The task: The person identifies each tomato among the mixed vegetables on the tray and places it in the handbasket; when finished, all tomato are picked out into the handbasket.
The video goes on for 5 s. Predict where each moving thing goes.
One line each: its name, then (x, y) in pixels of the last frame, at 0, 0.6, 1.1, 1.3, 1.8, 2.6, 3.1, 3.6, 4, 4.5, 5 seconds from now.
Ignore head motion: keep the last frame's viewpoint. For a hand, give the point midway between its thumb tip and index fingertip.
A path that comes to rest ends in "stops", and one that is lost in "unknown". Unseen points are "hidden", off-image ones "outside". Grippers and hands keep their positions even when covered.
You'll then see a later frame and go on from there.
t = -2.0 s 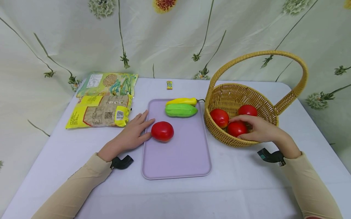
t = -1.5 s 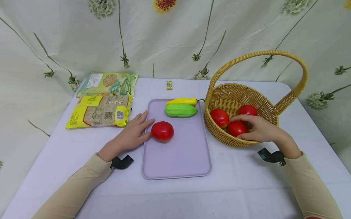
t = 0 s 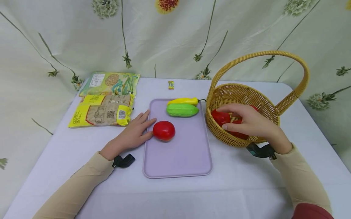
right hand: (213, 119) (189, 124) (167, 134) (160, 133) (153, 136) (156, 135) stops

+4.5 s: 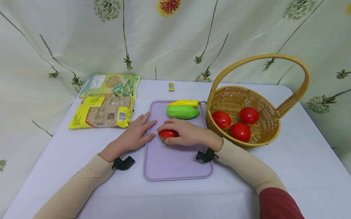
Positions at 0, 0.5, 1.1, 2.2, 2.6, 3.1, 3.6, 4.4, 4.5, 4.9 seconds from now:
red tomato with yellowish stem end: (168, 134) (169, 133) (180, 128) (226, 116) (237, 114) (243, 114) (256, 116) (259, 122) (258, 122) (255, 122)
right hand: (155, 136) (156, 136) (167, 131) (214, 117) (223, 114) (230, 114) (244, 114) (245, 122) (244, 122) (242, 122)

